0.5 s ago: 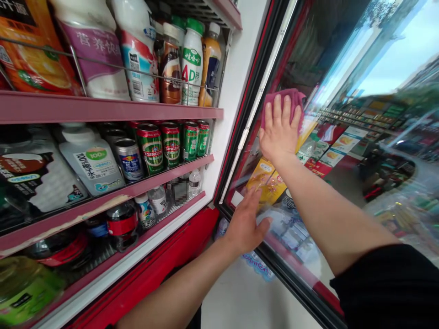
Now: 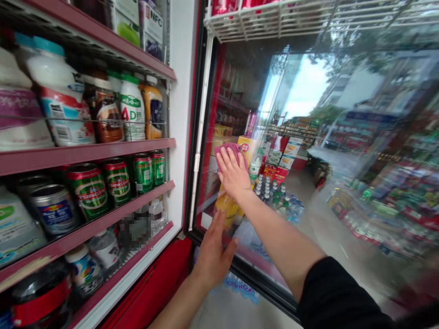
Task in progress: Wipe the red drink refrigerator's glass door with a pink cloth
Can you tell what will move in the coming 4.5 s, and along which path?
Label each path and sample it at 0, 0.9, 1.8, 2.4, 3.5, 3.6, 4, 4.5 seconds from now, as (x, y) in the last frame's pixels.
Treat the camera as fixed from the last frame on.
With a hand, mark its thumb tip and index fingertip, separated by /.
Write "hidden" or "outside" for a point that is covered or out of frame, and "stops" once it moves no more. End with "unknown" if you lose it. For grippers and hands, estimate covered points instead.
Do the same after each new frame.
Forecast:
pink cloth: (230, 155) (353, 204) outside outside outside outside outside outside
left hand: (232, 239)/(226, 211) (308, 257)/(297, 222) (383, 260)/(401, 225) (391, 273)/(406, 236) (395, 274)/(418, 241) (396, 276)/(417, 242) (379, 273)/(386, 243) (384, 282)/(383, 250)
right hand: (220, 173)/(217, 153) (325, 216)/(333, 196) outside outside outside outside unknown

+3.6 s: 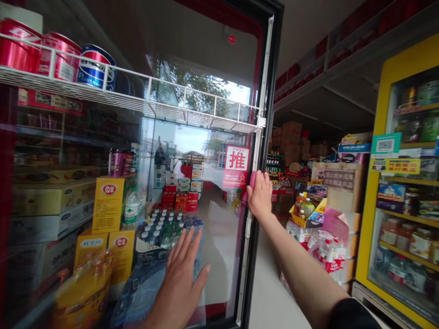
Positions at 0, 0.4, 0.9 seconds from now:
pink cloth: (253, 185) (264, 148) (255, 184)
left hand: (201, 261)/(201, 232) (197, 266)/(199, 239) (200, 270)/(201, 245)
right hand: (249, 186)/(258, 171) (262, 144)/(271, 134) (251, 190)/(258, 173)

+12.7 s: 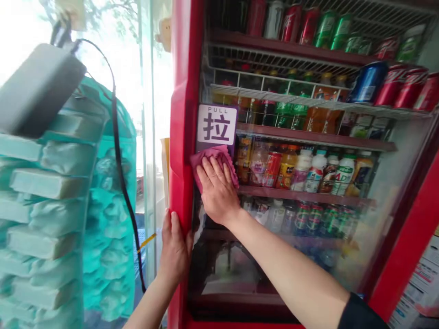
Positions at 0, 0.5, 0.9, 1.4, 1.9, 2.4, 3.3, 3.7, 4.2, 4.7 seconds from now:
pink cloth: (213, 166) (246, 161) (231, 157) (237, 152) (293, 161) (251, 150) (341, 156) (303, 157) (331, 155) (377, 156)
left hand: (189, 231)/(174, 214) (189, 230)/(172, 212) (189, 229)/(171, 211) (222, 180)/(231, 154) (276, 184)/(286, 160) (242, 174)/(243, 147) (329, 170)/(339, 151) (297, 176)/(316, 150) (328, 174)/(340, 150) (372, 174)/(385, 153)
right hand: (199, 188)/(193, 168) (233, 177)/(233, 155) (221, 173)/(217, 152) (224, 174)/(221, 152) (277, 179)/(279, 157) (239, 170)/(235, 150) (324, 172)/(333, 149) (287, 175)/(289, 154) (314, 174)/(317, 154) (358, 176)/(367, 152)

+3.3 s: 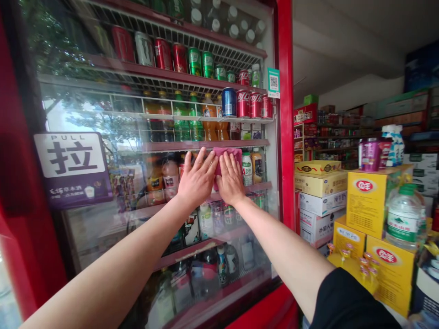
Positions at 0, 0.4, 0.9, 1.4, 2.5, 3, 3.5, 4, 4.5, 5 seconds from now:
pink cloth: (227, 161) (194, 169) (220, 161) (252, 155) (280, 197) (274, 172) (219, 180) (209, 183) (168, 195) (111, 230)
left hand: (214, 176)/(219, 158) (184, 189)/(187, 165) (215, 179)/(215, 158) (247, 170)/(250, 153) (275, 210)/(281, 200) (266, 182)/(273, 171) (207, 197)/(214, 179) (189, 214)/(187, 189) (126, 235)/(117, 208) (81, 274)/(67, 242)
right hand: (220, 176)/(220, 156) (183, 189)/(179, 170) (212, 180)/(209, 163) (247, 172)/(246, 154) (274, 212)/(276, 196) (263, 183)/(271, 169) (208, 196)/(210, 178) (203, 200)/(202, 180) (155, 216)/(153, 194) (88, 268)/(61, 258)

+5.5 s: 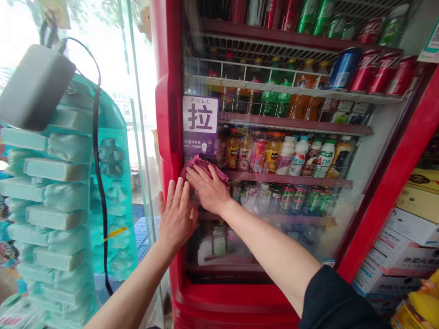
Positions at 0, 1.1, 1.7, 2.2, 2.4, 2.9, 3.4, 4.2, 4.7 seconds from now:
pink cloth: (204, 171) (274, 178) (236, 188) (294, 187) (292, 185) (276, 183) (351, 184) (311, 167) (372, 146)
left hand: (195, 205)/(188, 181) (215, 203)/(206, 180) (238, 208)/(229, 187) unknown
right hand: (195, 188)/(184, 175) (256, 189)/(266, 173) (230, 204)/(224, 189) (279, 198)/(285, 183) (274, 197)/(281, 182) (269, 198)/(265, 181) (333, 191)/(350, 178) (297, 182)/(298, 165) (353, 142)/(376, 137)

